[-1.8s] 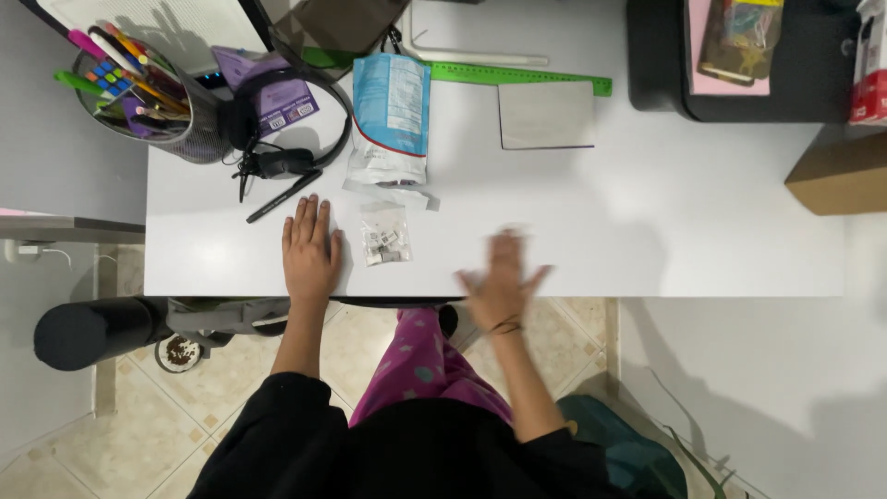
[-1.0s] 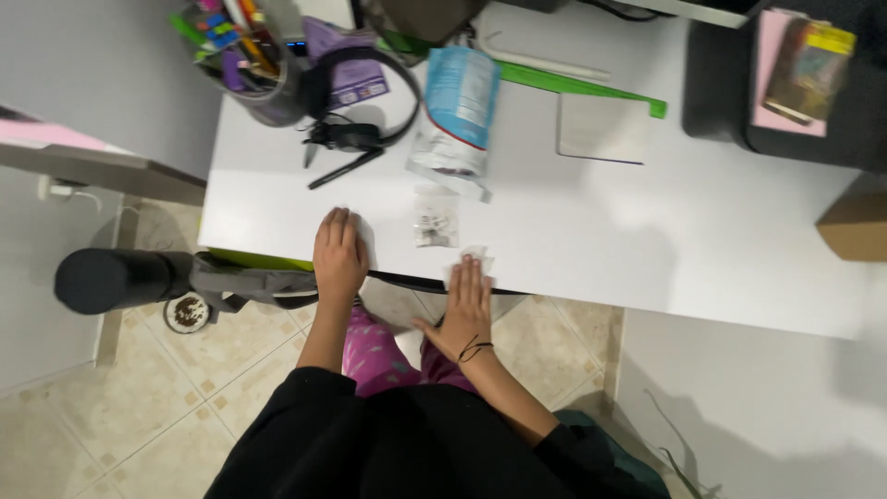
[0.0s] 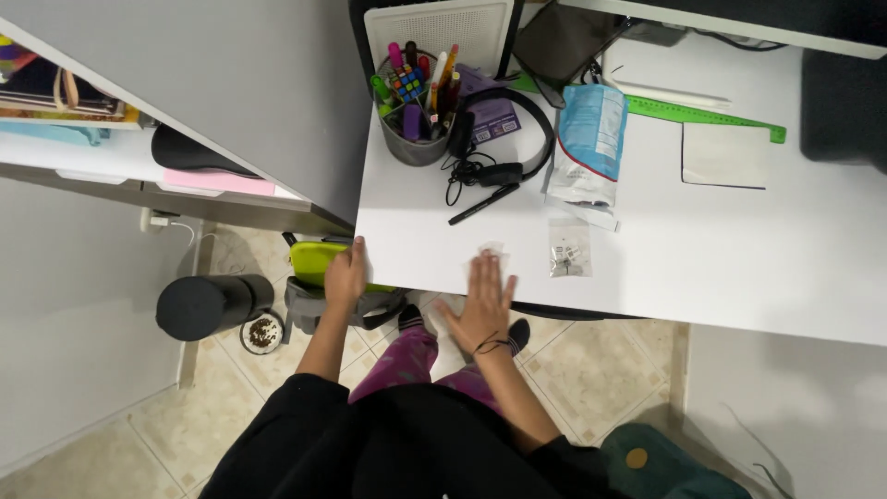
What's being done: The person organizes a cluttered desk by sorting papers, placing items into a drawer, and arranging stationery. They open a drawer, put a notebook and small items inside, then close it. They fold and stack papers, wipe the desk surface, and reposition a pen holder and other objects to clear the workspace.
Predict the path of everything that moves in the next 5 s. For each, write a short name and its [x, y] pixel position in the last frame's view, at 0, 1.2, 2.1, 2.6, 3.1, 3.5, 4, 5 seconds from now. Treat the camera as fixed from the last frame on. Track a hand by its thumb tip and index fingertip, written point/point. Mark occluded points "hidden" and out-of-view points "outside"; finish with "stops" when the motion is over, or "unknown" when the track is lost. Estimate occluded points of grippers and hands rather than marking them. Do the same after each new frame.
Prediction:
white wet wipe: [489, 261] [532, 248] [378, 228] [500, 229] [546, 218] [429, 298] [432, 283] [433, 274]
black pen: [482, 204] [482, 204] [482, 204] [482, 204] [540, 188] [456, 217] [362, 106] hidden
left hand: [362, 238]/[364, 261] [360, 237]/[369, 261] [351, 230]/[372, 245] [356, 233]/[360, 236] [356, 235]/[346, 229] [448, 241]/[453, 231] [372, 101]/[372, 100] [422, 73]/[406, 73]
right hand: [430, 299]/[473, 258] [520, 259]/[518, 245] [332, 295]/[353, 234] [456, 250]/[484, 222] [517, 202]/[531, 212] [432, 259]/[433, 251] [418, 238]/[416, 235] [416, 232]/[410, 228]

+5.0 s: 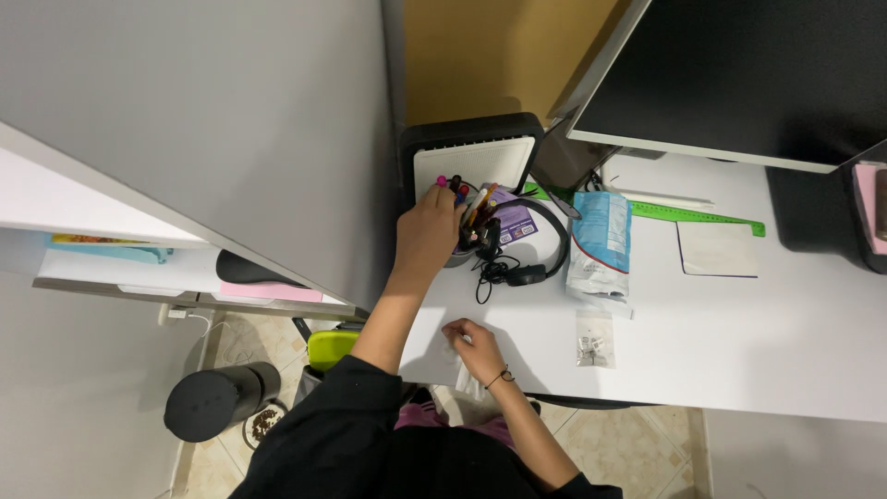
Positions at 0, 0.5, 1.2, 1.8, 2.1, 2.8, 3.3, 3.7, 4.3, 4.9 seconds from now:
white wet wipe: [464, 371] [468, 367] [524, 332] [540, 331] stops
tinted helmet visor: [565, 162] [565, 162] [565, 162] [567, 168] [577, 188] [627, 245] [649, 251] [601, 273] [536, 336] [501, 361]
left hand: [466, 204]/[450, 203] [450, 208]/[439, 206] [436, 254]/[419, 234] [432, 283]/[425, 270] [444, 285]/[437, 274] [501, 296]/[495, 270] [504, 292]/[497, 269] [520, 276]/[511, 250] [451, 293]/[458, 287] [410, 316]/[420, 343]
right hand: [450, 332]/[443, 328] [453, 330]/[449, 327] [527, 315]/[556, 293] [566, 216]/[566, 210] [580, 244]/[597, 240] [734, 279]/[716, 269] [738, 317]/[721, 320] [677, 324]/[680, 332] [628, 317]/[616, 308] [597, 337]/[578, 326]

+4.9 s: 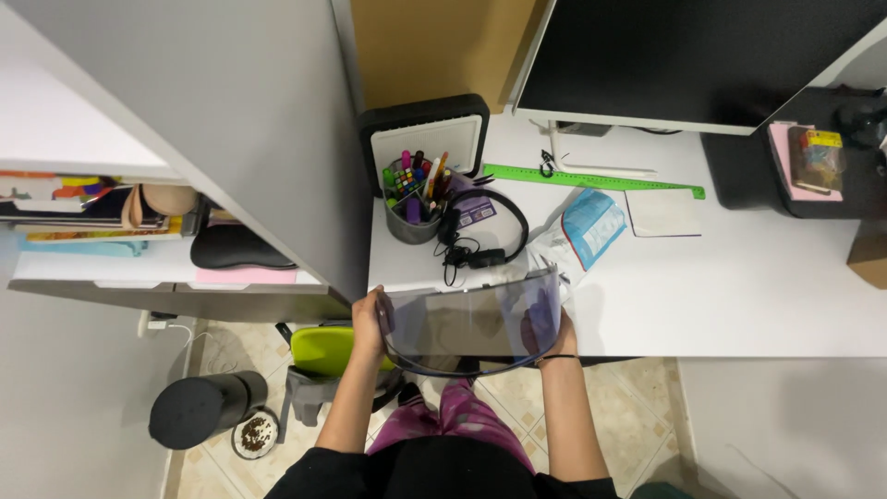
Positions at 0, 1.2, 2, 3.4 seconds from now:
tinted helmet visor: [471, 324] [439, 367] [406, 390] [167, 475]
left hand: [381, 286]/[393, 311] [356, 344]/[367, 355] [322, 419]/[334, 415] [144, 454]/[154, 444]
right hand: [559, 294]/[541, 286] [524, 331]/[517, 309] [511, 387]/[508, 387] [324, 387]/[318, 390]

